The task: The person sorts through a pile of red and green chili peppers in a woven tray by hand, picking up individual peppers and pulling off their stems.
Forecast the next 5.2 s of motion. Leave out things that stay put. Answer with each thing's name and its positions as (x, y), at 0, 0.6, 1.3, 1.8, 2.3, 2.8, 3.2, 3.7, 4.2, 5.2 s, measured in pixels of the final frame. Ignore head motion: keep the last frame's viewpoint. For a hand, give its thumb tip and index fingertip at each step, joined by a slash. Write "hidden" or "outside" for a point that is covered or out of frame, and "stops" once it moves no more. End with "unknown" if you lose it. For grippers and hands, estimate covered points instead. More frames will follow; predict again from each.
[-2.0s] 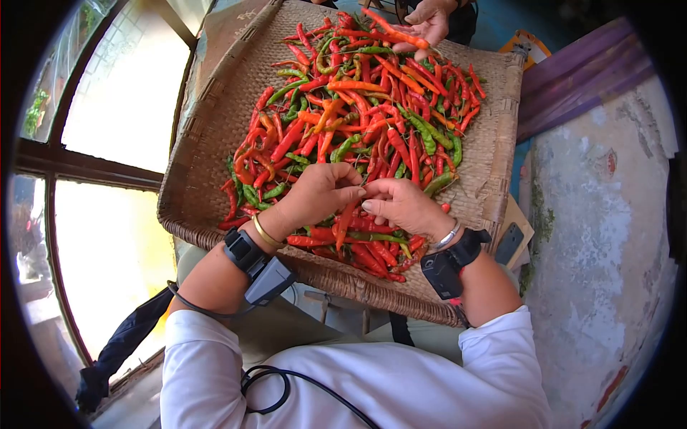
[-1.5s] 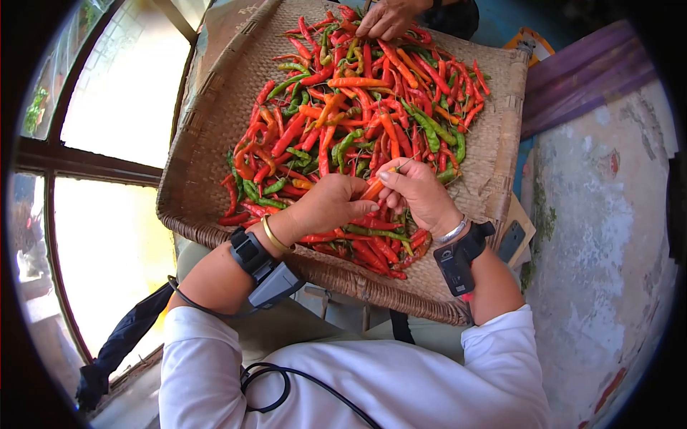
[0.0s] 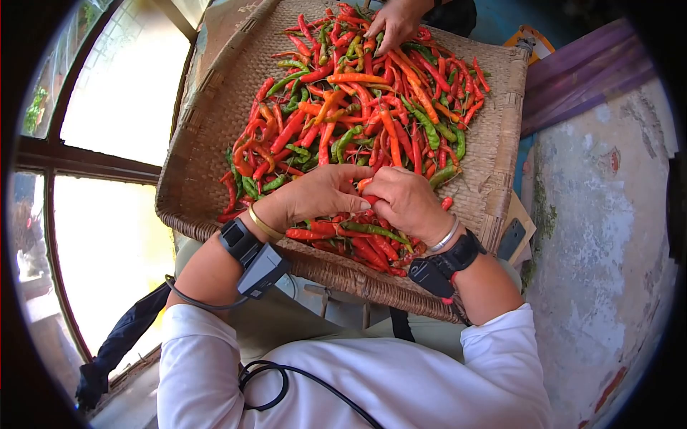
long red chili pepper: (368, 193) (400, 158) hidden hidden hidden hidden hidden hidden hidden hidden
curved orange chili pepper: hidden hidden hidden (379, 187) (403, 195) hidden hidden hidden hidden hidden
plump red chili pepper: (289, 132) (289, 132) (289, 132) (289, 132) (289, 132) (297, 129) (303, 128) (365, 184) (369, 183) hidden
left hand: (371, 198)/(376, 179) (363, 209)/(361, 206) (356, 212)/(362, 204) (371, 191)/(380, 192) (353, 226)/(352, 215) (300, 153)/(298, 128) (303, 153)/(301, 117) (349, 171)/(359, 170) (348, 202)/(342, 201) (353, 204)/(356, 186)
right hand: (371, 205)/(371, 193) (411, 146)/(402, 157) (381, 202)/(378, 195) (381, 181)/(381, 180) (408, 177)/(407, 180) (417, 148)/(401, 146) (401, 160)/(389, 159) (366, 193)/(359, 166) (390, 163)/(381, 168) (388, 190)/(391, 178)

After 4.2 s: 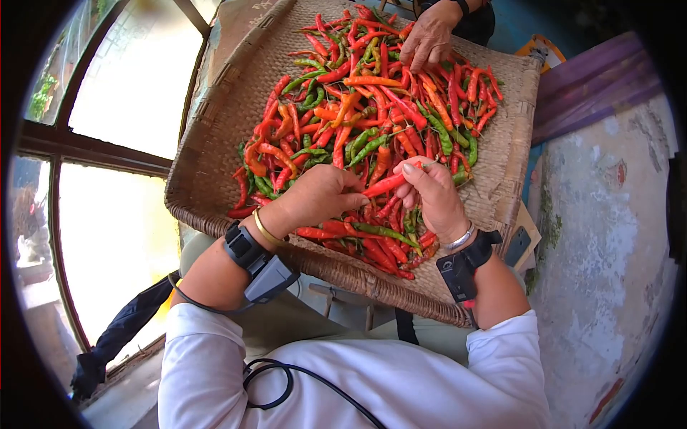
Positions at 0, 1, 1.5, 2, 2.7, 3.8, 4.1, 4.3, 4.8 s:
olive green chili pepper: hidden hidden (399, 209) (399, 209) (388, 209) (385, 198) (468, 80) (469, 61) hidden
slim orange chili pepper: hidden hidden hidden hidden (386, 176) (386, 176) (386, 176) (386, 176) (377, 188)
left hand: (363, 203)/(356, 201) (367, 205)/(370, 188) (387, 207)/(387, 199) (372, 203)/(371, 199) (365, 207)/(366, 199) (365, 172)/(368, 165) (361, 176)/(363, 166) (361, 186)/(368, 170) (367, 194)/(372, 176)
right hand: (407, 166)/(396, 170) (402, 193)/(405, 181) (396, 180)/(395, 169) (423, 155)/(419, 158) (411, 210)/(412, 196) (405, 202)/(399, 199) (482, 123)/(477, 102) (444, 139)/(441, 126) (401, 190)/(402, 188)

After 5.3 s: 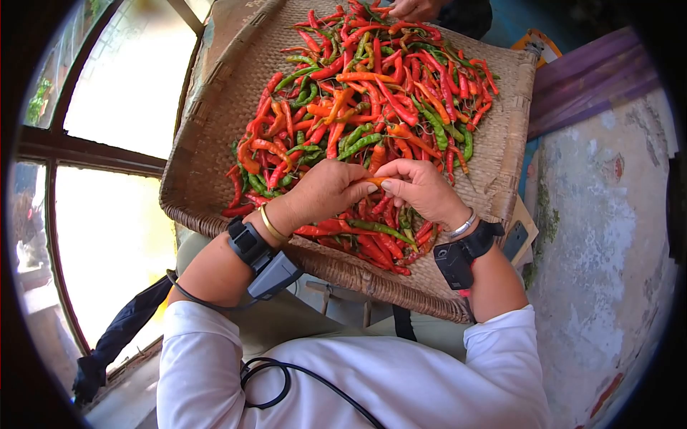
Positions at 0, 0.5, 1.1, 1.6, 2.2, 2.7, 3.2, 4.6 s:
slim orange chili pepper: (375, 182) (378, 191) (448, 68) (448, 68) (448, 68) (448, 68) (448, 68) hidden
orange chili pepper: hidden hidden hidden (347, 196) (368, 182) hidden hidden hidden
wrinkled orange chili pepper: hidden hidden hidden hidden hidden (380, 225) (387, 173) hidden
curved red-orange chili pepper: hidden (341, 140) (341, 140) (341, 140) (341, 140) (341, 140) (341, 140) (363, 178)
left hand: (373, 189)/(366, 187) (277, 148)/(281, 126) (274, 157)/(276, 154) (332, 197)/(331, 190) (355, 200)/(361, 182) (366, 196)/(370, 177) (377, 207)/(378, 204) (367, 169)/(364, 170)
right hand: (385, 185)/(377, 180) (402, 180)/(394, 181) (461, 132)/(443, 127) (375, 198)/(368, 185) (387, 181)/(383, 182) (369, 206)/(369, 202) (385, 180)/(384, 181) (389, 171)/(381, 168)

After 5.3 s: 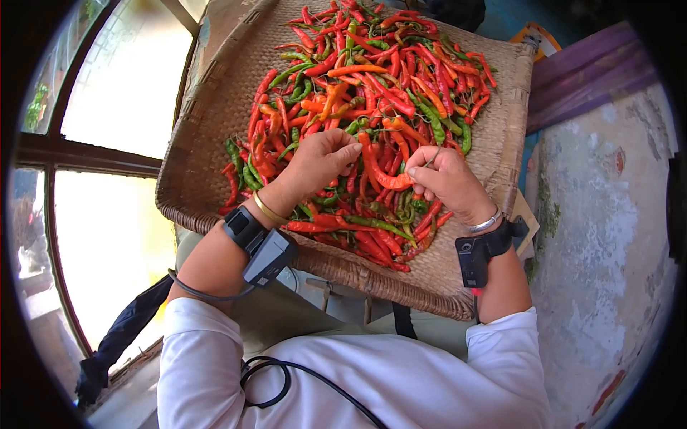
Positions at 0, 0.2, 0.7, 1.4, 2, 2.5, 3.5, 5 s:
curved red-orange chili pepper: (379, 175) (404, 160) hidden hidden hidden hidden hidden hidden
long orange chili pepper: (367, 152) (367, 152) (367, 152) (372, 193) (432, 89) hidden hidden hidden
left hand: (361, 147)/(357, 151) (363, 163)/(360, 162) (370, 166)/(368, 155) (378, 193)/(376, 189) (365, 202)/(365, 196) (357, 217)/(365, 200) (380, 199)/(375, 196) (347, 216)/(363, 205)
right hand: (410, 169)/(410, 175) (430, 158)/(425, 160) (389, 162)/(385, 152) (384, 168)/(380, 168) (470, 110)/(454, 102) (396, 178)/(390, 170) (401, 156)/(396, 154) (404, 152)/(396, 151)

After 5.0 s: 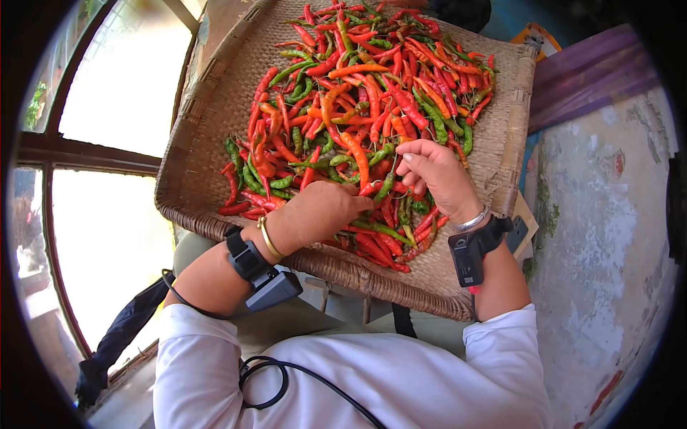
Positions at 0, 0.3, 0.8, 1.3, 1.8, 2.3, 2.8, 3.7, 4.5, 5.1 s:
red chili pepper: (369, 190) (374, 198) (386, 184) hidden hidden hidden hidden hidden hidden hidden
orange chili pepper: hidden (420, 146) (420, 146) (397, 159) (403, 156) (400, 175) hidden hidden hidden hidden
long red chili pepper: hidden hidden hidden hidden hidden hidden hidden hidden (388, 141) (382, 162)
left hand: (349, 218)/(366, 206) (353, 218)/(371, 211) (363, 211)/(375, 208) (360, 188)/(365, 182) (384, 191)/(385, 168) (380, 200)/(378, 197) (371, 204)/(372, 197) (380, 195)/(380, 192) (375, 179)/(374, 177) (382, 170)/(388, 166)
right hand: (408, 154)/(400, 152) (387, 171)/(379, 176) (401, 168)/(396, 169) (409, 149)/(405, 144) (394, 165)/(400, 133) (415, 150)/(406, 143) (466, 111)/(454, 101) (402, 156)/(398, 158) (415, 156)/(416, 132) (392, 167)/(389, 148)

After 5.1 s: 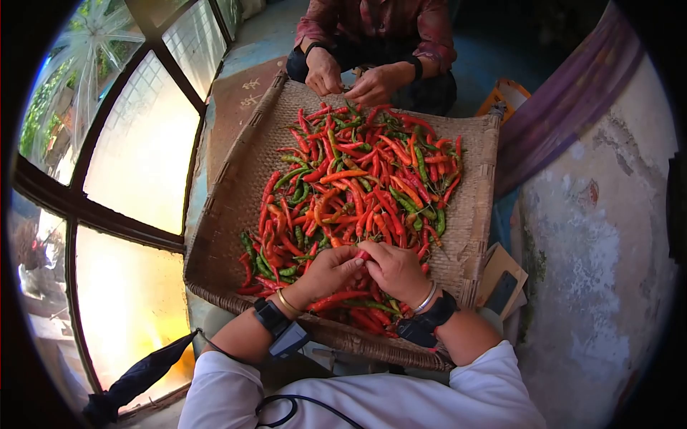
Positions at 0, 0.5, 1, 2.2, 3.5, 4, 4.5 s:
wrinkled green chili pepper: hidden hidden (362, 245) (375, 248) (421, 153) (420, 171) (420, 171)
left hand: (363, 261)/(369, 257) (364, 268)/(365, 263) (350, 262)/(350, 245) (361, 265)/(362, 254) (365, 271)/(370, 270) (364, 266)/(367, 267) (350, 261)/(350, 251)
right hand: (370, 259)/(366, 245) (373, 249)/(370, 252) (386, 234)/(384, 224) (393, 236)/(391, 232) (448, 192)/(437, 176) (387, 240)/(382, 244) (376, 254)/(372, 245)

